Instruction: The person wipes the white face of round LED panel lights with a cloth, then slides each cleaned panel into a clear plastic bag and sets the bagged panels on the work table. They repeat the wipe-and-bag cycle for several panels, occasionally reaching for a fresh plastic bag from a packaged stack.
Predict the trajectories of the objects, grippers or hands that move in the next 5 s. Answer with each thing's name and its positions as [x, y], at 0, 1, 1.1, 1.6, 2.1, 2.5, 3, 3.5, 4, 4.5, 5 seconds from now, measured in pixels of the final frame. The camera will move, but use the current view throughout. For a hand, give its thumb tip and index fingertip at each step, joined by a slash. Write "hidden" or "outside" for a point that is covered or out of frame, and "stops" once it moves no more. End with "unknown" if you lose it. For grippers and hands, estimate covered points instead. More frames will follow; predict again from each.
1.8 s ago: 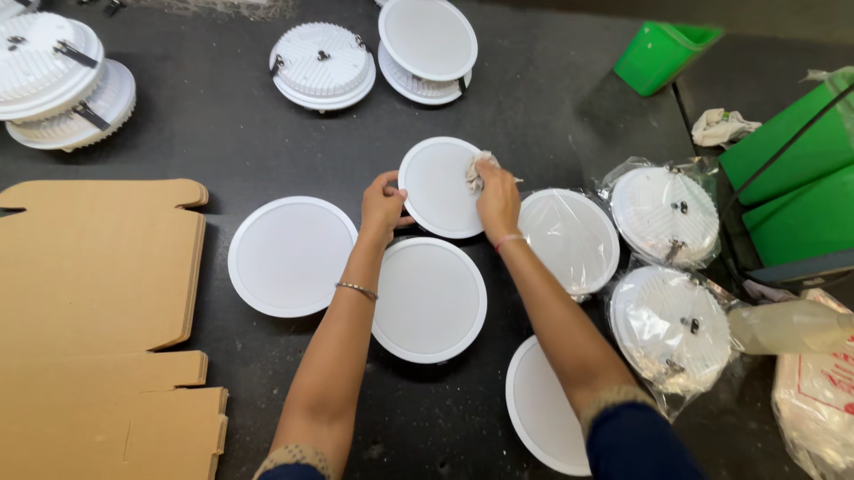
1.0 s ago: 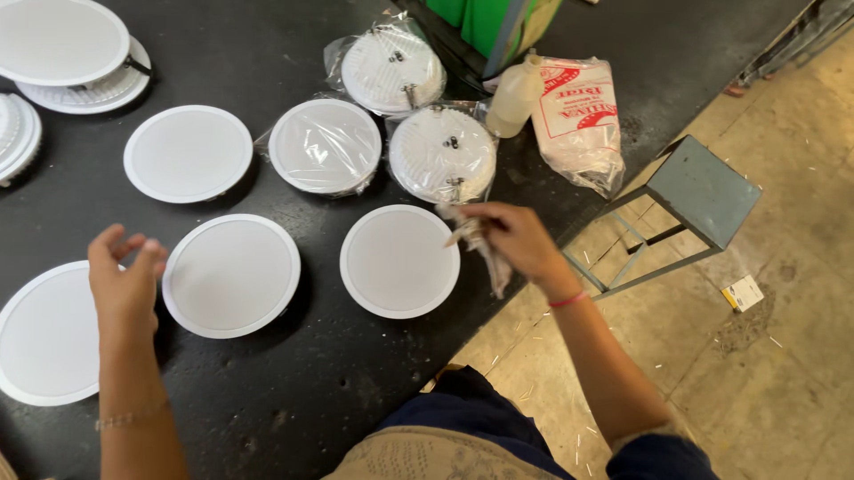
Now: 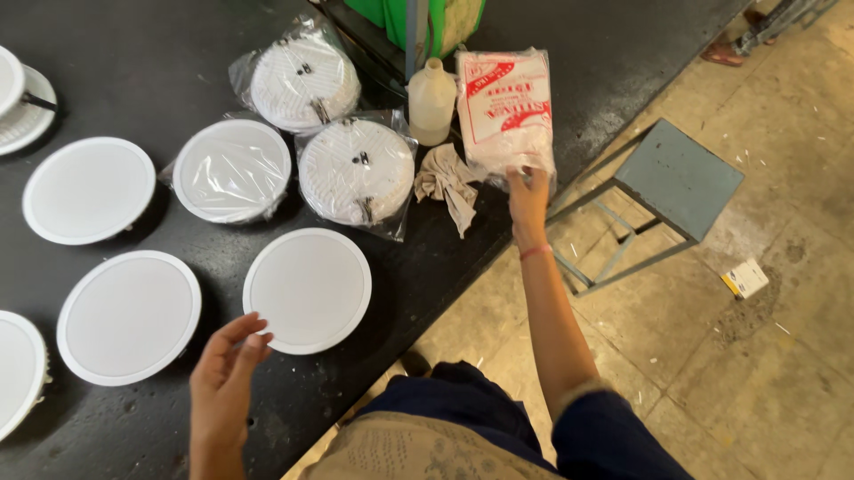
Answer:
clear plastic bag: hidden [264, 448] [252, 459] outside outside outside outside outside outside outside outside
left hand: [253, 340]/[256, 320] [215, 420]/[184, 421] [162, 468]/outside outside outside outside outside outside outside outside outside
right hand: [510, 166]/[519, 163] [264, 383]/[241, 368] [248, 394]/[244, 386] [147, 435]/[153, 423] outside outside outside outside outside outside/[123, 413] [238, 453]/[189, 439]

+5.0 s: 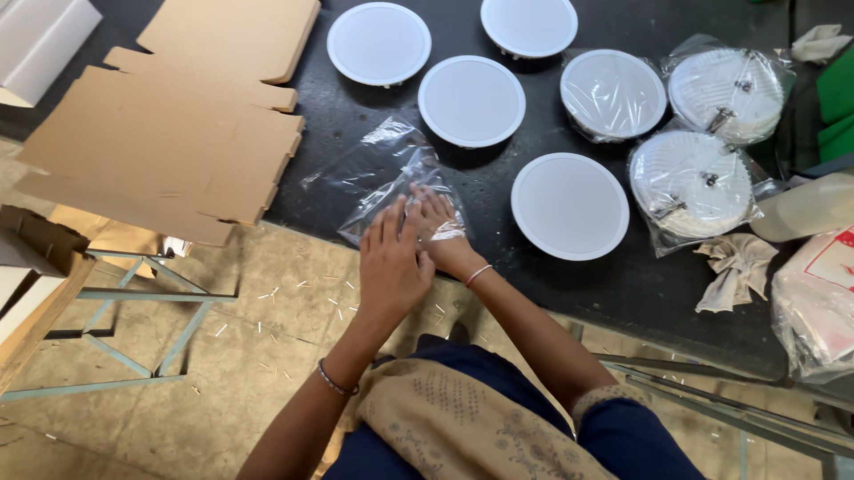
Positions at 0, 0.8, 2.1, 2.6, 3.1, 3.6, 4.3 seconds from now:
round white LED panel light: [570, 205] [570, 205] [520, 239] [493, 253] [506, 248] [519, 241] [521, 226]
clear plastic bag: [387, 187] [435, 208] [427, 204] [418, 234] [434, 217] [470, 223] [531, 230]
left hand: [420, 254]/[413, 209] [455, 230]/[456, 226] [504, 208]/[503, 196] [493, 220]/[499, 198] [529, 225]/[534, 206] [558, 238]/[559, 225] [577, 324]/[591, 288]
right hand: [409, 237]/[404, 198] [470, 295]/[461, 283] [580, 265]/[572, 243] [551, 283]/[538, 258] [551, 294]/[541, 267] [556, 288]/[550, 258] [546, 283]/[538, 262]

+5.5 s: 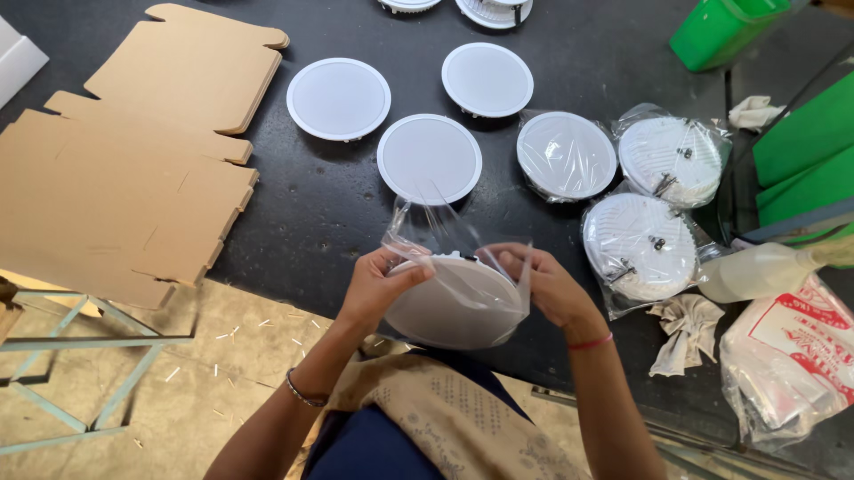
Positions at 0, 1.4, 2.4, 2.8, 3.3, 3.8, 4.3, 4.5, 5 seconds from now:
round white LED panel light: [454, 301] [433, 295] [449, 305] [462, 306] [504, 240] [568, 135] [563, 151] stops
clear plastic bag: [456, 277] [437, 283] [453, 296] [464, 300] [504, 237] [568, 132] [562, 147] stops
left hand: [428, 273]/[426, 256] [491, 280]/[469, 242] [437, 276]/[456, 264] [458, 294]/[464, 267] [389, 255]/[382, 207] [290, 253]/[282, 224] [326, 250]/[325, 225] [363, 261]/[369, 237] [373, 271]/[383, 259]
right hand: [505, 256]/[482, 255] [463, 260]/[463, 262] [463, 257]/[464, 267] [471, 264]/[461, 268] [537, 245]/[535, 205] [561, 167]/[562, 147] [547, 215]/[562, 175] [542, 232]/[564, 204] [758, 403]/[830, 403]

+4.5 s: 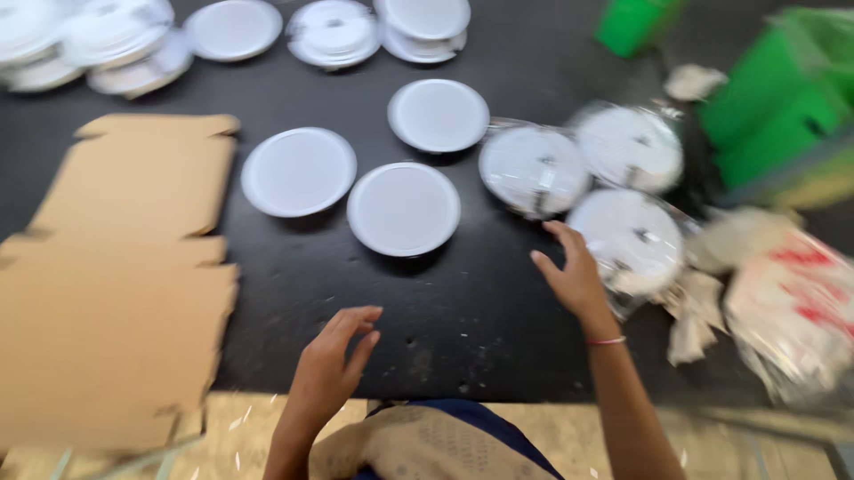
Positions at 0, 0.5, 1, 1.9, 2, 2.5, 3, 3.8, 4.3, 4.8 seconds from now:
red-printed pack of plastic bags: [793, 313] [793, 313] outside [504, 341] [492, 332] [478, 336] [470, 354] [647, 376] [615, 362] [577, 350]
left hand: [372, 338]/[372, 311] [381, 336]/[388, 320] [413, 338]/[417, 316] [426, 307]/[420, 294] [426, 326]/[408, 288] [432, 318]/[416, 302] [453, 307]/[451, 300] [447, 285]/[444, 255] [542, 385]/[557, 341] [476, 328]/[499, 329]
right hand: [535, 254]/[549, 222] [782, 365]/[848, 351] outside [612, 268]/[590, 231] [570, 262]/[552, 231] [536, 260]/[513, 232] [527, 271]/[519, 249] [760, 327]/[746, 309] [717, 305]/[712, 286] [670, 286]/[652, 278]

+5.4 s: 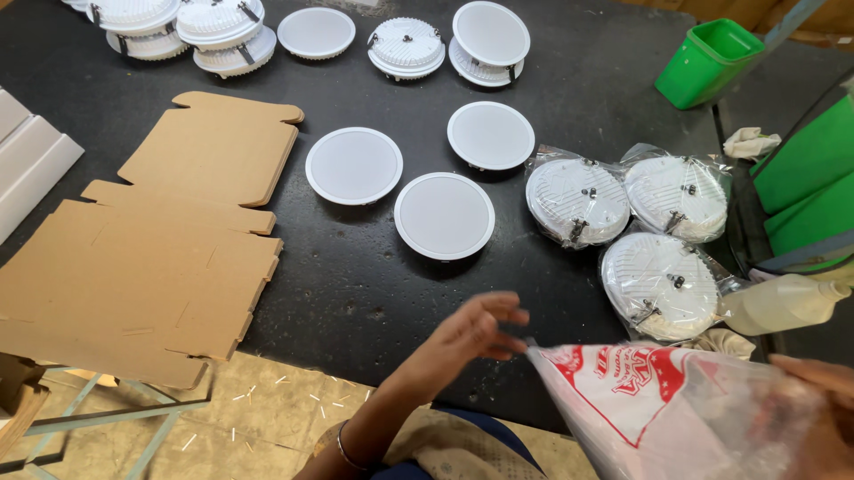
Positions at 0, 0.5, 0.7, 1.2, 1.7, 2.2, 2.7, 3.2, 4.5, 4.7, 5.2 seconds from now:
red-printed pack of plastic bags: [660, 407] [611, 385] [604, 387] [649, 405] [785, 433] outside outside outside [847, 395] [838, 389] [851, 390]
left hand: [484, 314]/[513, 303] [508, 322]/[556, 334] [499, 329]/[539, 347] [510, 358]/[524, 367] [499, 361]/[512, 367] [497, 361]/[511, 368] [517, 373]/[530, 380] [530, 370]/[538, 376] [579, 383]/[584, 387] [577, 386]/[581, 392] [626, 416]/[629, 414]
right hand: [769, 374]/[754, 359] [717, 369]/[696, 347] [719, 376]/[699, 345] [783, 392]/[766, 378] unknown

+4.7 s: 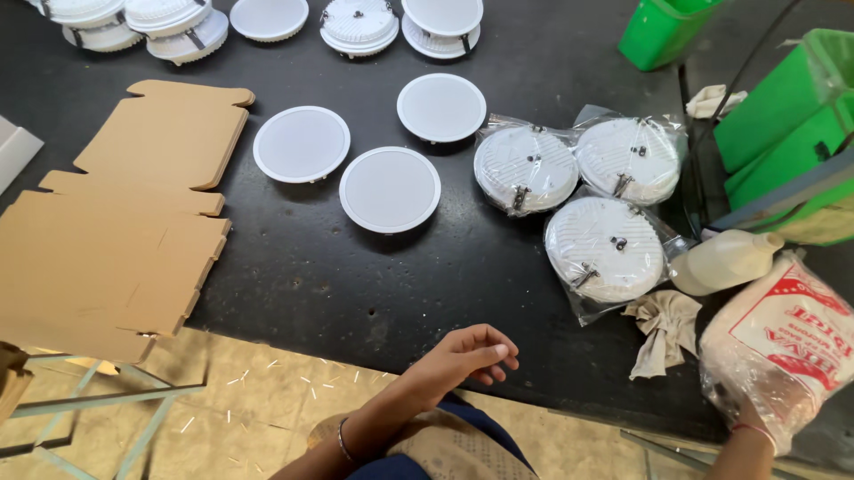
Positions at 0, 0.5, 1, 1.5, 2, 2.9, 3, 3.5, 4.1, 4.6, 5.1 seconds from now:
red-printed pack of plastic bags: [781, 344] [784, 343] [779, 341] [796, 360] [812, 365] [736, 364] stops
clear plastic bag: hidden hidden hidden hidden [663, 424] [369, 469] [344, 471] [309, 435] [351, 409] [390, 354] [412, 338]
left hand: [500, 345]/[508, 352] [548, 373]/[556, 372] [675, 394]/[706, 377] [706, 411]/[731, 377] [714, 427]/[734, 385] [374, 427]/[358, 394] [315, 423]/[306, 411] [225, 397]/[214, 384] [301, 326]/[301, 320] [335, 289]/[348, 288] [327, 264]/[326, 298]
right hand: [752, 347]/[780, 344] [720, 341]/[754, 335] [707, 371]/[723, 352] [723, 472]/[721, 433] outside [401, 430]/[392, 376] [381, 439]/[371, 386] [398, 341]/[399, 333] [377, 340]/[381, 333] [423, 289]/[417, 282] [492, 267]/[483, 298]

